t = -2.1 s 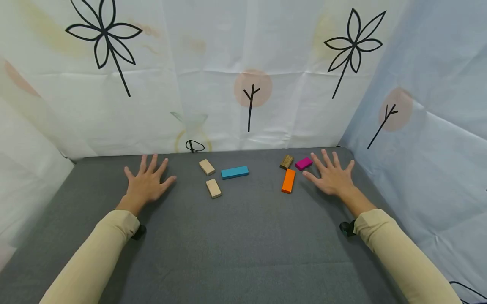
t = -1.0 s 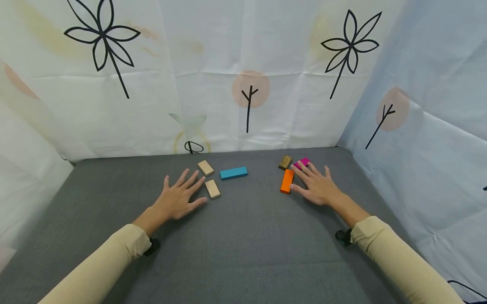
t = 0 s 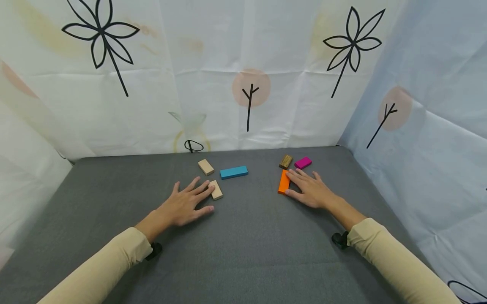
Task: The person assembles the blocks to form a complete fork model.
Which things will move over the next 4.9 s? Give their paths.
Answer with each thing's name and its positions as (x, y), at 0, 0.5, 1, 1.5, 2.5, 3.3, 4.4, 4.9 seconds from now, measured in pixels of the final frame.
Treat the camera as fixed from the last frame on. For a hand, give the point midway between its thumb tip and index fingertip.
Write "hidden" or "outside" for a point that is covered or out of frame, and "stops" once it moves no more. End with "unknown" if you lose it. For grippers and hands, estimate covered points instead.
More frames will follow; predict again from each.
light wooden block: (215, 190) (230, 199) (246, 209) hidden hidden (260, 220) stops
orange block: (285, 182) (276, 185) (269, 186) (262, 188) (257, 194) stops
right hand: (286, 183) (278, 185) (270, 187) (264, 190) (258, 195) (256, 200) unknown

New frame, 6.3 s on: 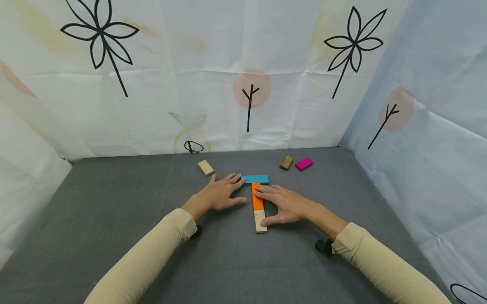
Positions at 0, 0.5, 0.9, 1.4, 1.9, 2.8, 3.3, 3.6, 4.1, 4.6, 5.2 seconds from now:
light wooden block: (206, 167) (206, 167) (206, 167) (206, 167) (206, 167) (206, 167) (208, 166) (215, 166) (226, 167) (232, 167) (239, 168)

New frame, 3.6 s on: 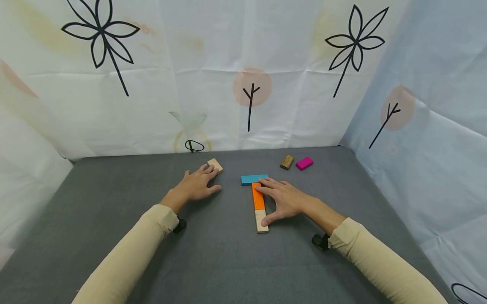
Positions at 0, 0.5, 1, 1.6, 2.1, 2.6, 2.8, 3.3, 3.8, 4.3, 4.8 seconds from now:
light wooden block: (215, 165) (226, 166) (233, 167) (239, 168) stops
left hand: (218, 178) (228, 179) (235, 179) (242, 180) (244, 181) unknown

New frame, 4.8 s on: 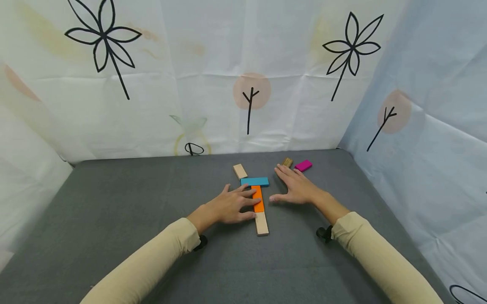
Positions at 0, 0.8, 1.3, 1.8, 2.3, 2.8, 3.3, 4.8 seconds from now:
brown wooden block: (287, 163) (283, 165) (276, 165) (269, 165) (263, 166) (258, 168) (256, 170) (254, 170)
right hand: (273, 184) (281, 175) (277, 173) (270, 171) (263, 174) (259, 178) stops

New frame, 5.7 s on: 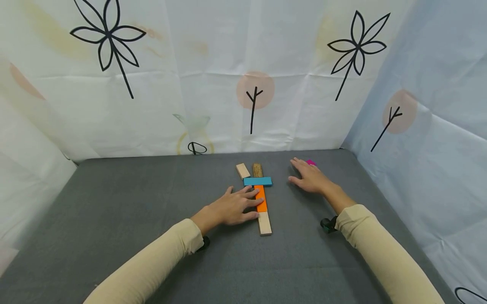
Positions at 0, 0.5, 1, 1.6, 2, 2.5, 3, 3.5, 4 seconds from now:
magenta block: (310, 164) (304, 166) (288, 167) (279, 168) (275, 169) (271, 169) stops
right hand: (290, 169) (304, 171) (290, 170) (281, 170) (276, 171) (271, 171) (269, 172) stops

